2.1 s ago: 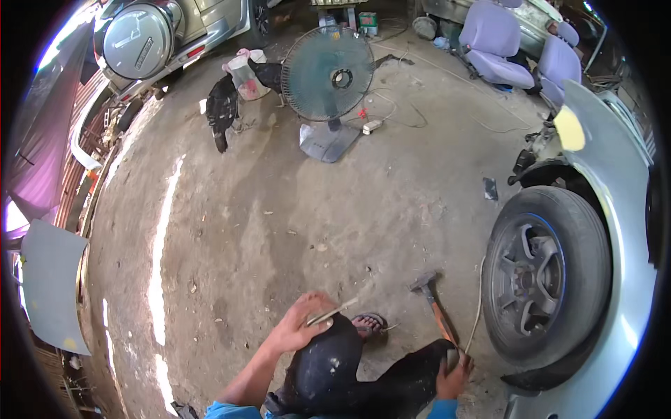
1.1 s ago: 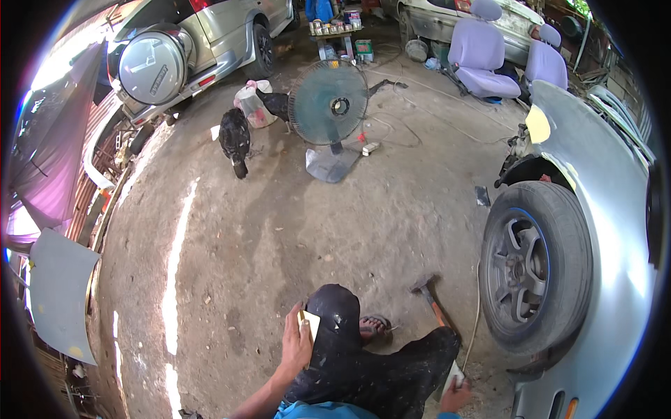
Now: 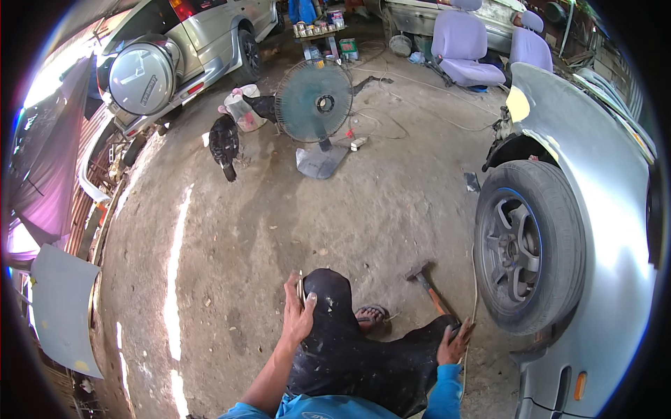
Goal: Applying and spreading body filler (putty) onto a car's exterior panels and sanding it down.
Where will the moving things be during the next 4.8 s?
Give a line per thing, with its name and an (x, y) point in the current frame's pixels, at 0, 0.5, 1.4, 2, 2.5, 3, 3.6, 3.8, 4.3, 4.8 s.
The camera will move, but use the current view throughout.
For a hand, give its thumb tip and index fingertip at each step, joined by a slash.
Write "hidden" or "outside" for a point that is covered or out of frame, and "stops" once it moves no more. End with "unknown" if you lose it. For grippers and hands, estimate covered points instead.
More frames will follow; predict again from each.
yellow plastic putty spreader: (302, 289) (314, 294) (256, 280) (318, 313) (299, 298) (310, 291) (267, 286) (306, 279) (299, 286) (331, 315)
pale worn putty spreader: (456, 334) (452, 341) (472, 372) (437, 376) (452, 362) (455, 370) (459, 376) (452, 381) (439, 358) (414, 363)
left hand: (315, 297)/(295, 275) (325, 293)/(305, 264) (255, 288)/(255, 290) (342, 330)/(333, 299) (285, 289)/(288, 293) (315, 310)/(307, 290) (256, 278)/(264, 284) (300, 295)/(295, 295) (279, 282)/(281, 290) (305, 318)/(305, 322)
right hand: (450, 327)/(471, 318) (433, 344)/(462, 328) (478, 365)/(487, 364) (427, 358)/(452, 346) (459, 360)/(462, 361) (449, 369)/(458, 370) (476, 371)/(473, 374) (464, 374)/(466, 378) (467, 348)/(460, 352) (432, 346)/(429, 337)

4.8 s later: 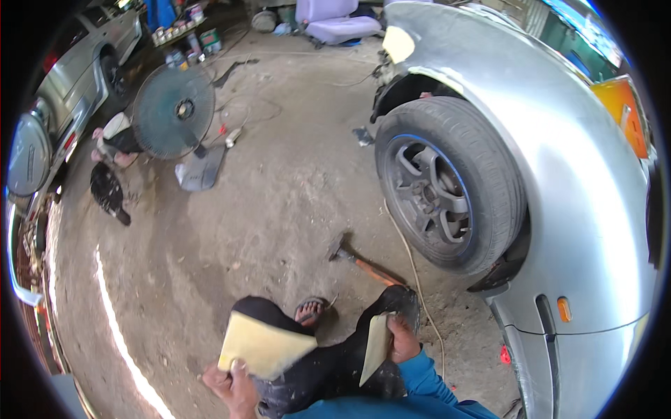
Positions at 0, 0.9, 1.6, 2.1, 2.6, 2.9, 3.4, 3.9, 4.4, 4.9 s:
yellow plastic putty spreader: (262, 347) (369, 255) (338, 90) (368, 69) (392, 80) (390, 71) (368, 51) (386, 39) (372, 32) (377, 49)
pale worn putty spreader: (374, 348) (364, 331) (462, 31) (455, 26) (459, 29) (457, 28) (458, 31) (447, 27) stops
left hand: (239, 363)/(242, 365) (351, 289)/(358, 283) (325, 85)/(322, 99) (374, 71)/(369, 66) (396, 85)/(393, 78) (392, 76)/(388, 66) (364, 51)/(361, 55) (379, 42)/(379, 44) (366, 32)/(367, 37) (369, 53)/(370, 54)
right hand: (384, 325)/(377, 316) (394, 285)/(379, 286) (446, 14)/(447, 47) (449, 6)/(454, 13) (453, 21)/(459, 24) (453, 21)/(459, 24) (455, 24)/(460, 27) (448, 23)/(454, 23) stops

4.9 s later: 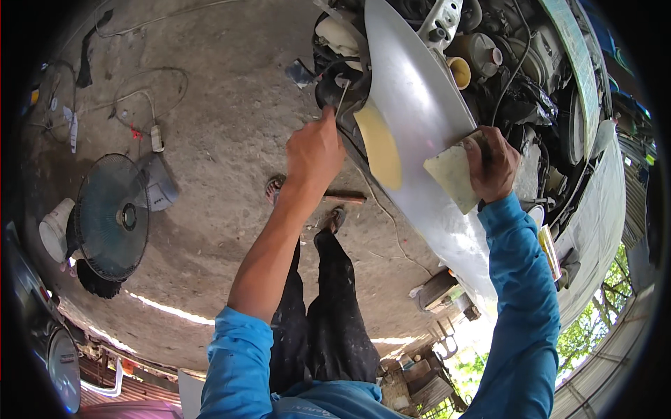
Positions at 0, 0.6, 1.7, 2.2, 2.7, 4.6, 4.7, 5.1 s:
yellow plastic putty spreader: (342, 101) (359, 104) (257, 311) (254, 323) (391, 347) (475, 367) (476, 364) (513, 326)
pale worn putty spreader: (454, 175) (456, 174) (442, 158) (393, 298) (418, 349) (460, 354) (462, 351) (492, 322)
left hand: (335, 136)/(333, 121) (333, 120)/(339, 104) (257, 324)/(253, 319) (255, 325)/(255, 331) (388, 356)/(377, 346) (466, 376)/(475, 364) (467, 374)/(476, 361) (507, 335)/(514, 321)
right hand: (466, 142)/(478, 131) (466, 141)/(479, 131) (441, 128)/(455, 121) (404, 293)/(401, 277) (430, 351)/(426, 339) (473, 353)/(472, 343) (476, 350)/(473, 341) (515, 310)/(505, 302)

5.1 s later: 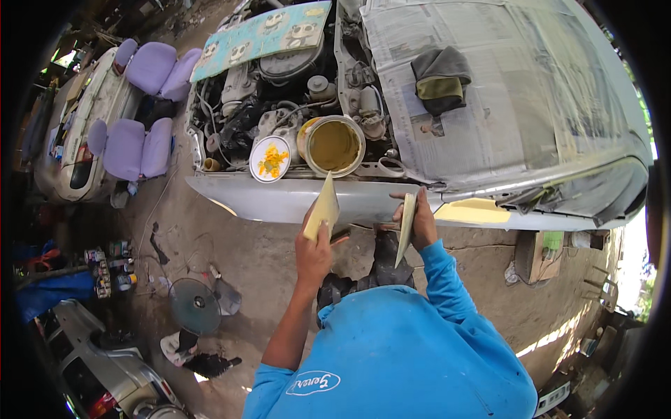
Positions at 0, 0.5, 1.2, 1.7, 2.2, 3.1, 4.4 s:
yellow plastic putty spreader: (322, 208) (334, 144) hidden hidden (327, 155) (348, 219) (318, 228)
pale worn putty spreader: (405, 228) (375, 183) (374, 180) (370, 182) (374, 181) (375, 191) (389, 200)
left hand: (324, 223)/(321, 204) (336, 150)/(331, 149) (326, 136)/(320, 136) (328, 144)/(321, 140) (330, 164)/(327, 152) (347, 242)/(362, 217) (302, 224)/(297, 212)
right hand: (424, 187)/(393, 195) (362, 156)/(362, 136) (356, 157)/(347, 134) (354, 157)/(344, 136) (363, 150)/(356, 144) (374, 169)/(359, 177) (383, 170)/(363, 180)

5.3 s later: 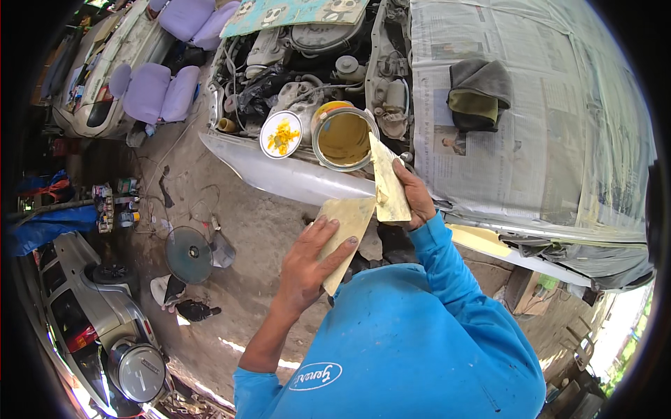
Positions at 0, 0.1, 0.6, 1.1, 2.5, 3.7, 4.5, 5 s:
yellow plastic putty spreader: (344, 237) (348, 241) (349, 139) hidden hidden hidden (329, 207) (256, 269)
pale worn putty spreader: (388, 182) (396, 173) (404, 155) (384, 148) (375, 144) (368, 140) (360, 172) (306, 217)
left hand: (338, 261)/(352, 240) (336, 263)/(352, 242) (349, 155)/(347, 133) (346, 140)/(345, 130) (349, 130)/(346, 130) (351, 128)/(347, 136) (323, 223)/(334, 197) (257, 287)/(264, 270)
right hand: (396, 159)/(371, 159) (405, 153)/(381, 152) (416, 135)/(396, 130) (397, 130)/(381, 130) (386, 124)/(373, 127) (372, 116)/(368, 121) (370, 152)/(349, 154) (308, 198)/(291, 197)

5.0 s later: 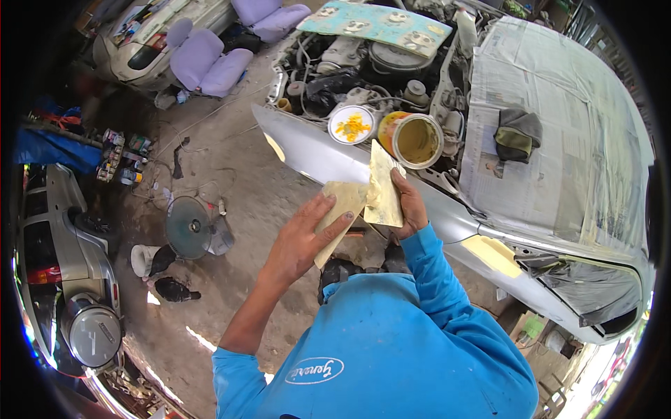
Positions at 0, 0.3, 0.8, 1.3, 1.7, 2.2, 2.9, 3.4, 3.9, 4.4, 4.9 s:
yellow plastic putty spreader: (339, 216) (290, 249) (255, 237) (232, 221) (239, 226) (240, 247) (264, 257) (243, 234) (257, 257) (286, 217) (335, 139)
pale worn putty spreader: (384, 188) (358, 195) (327, 240) (325, 221) (304, 235) (300, 222) (297, 240) (323, 237) (314, 234) (373, 235) (396, 221)
left hand: (329, 238)/(351, 216) (276, 268)/(291, 248) (237, 238)/(248, 221) (227, 233)/(225, 224) (238, 247)/(244, 232) (258, 279)/(269, 261) (276, 284)/(270, 266) (241, 255)/(237, 238) (250, 269)/(255, 246) (279, 230)/(285, 207) (327, 151)/(334, 138)
right hand: (394, 170)/(374, 167) (365, 175)/(348, 173) (324, 211)/(307, 209) (332, 212)/(331, 197) (308, 217)/(312, 206) (304, 198)/(306, 199) (302, 233)/(297, 219) (335, 233)/(334, 213) (315, 235)/(327, 215) (383, 228)/(380, 216) (407, 214)/(402, 208)

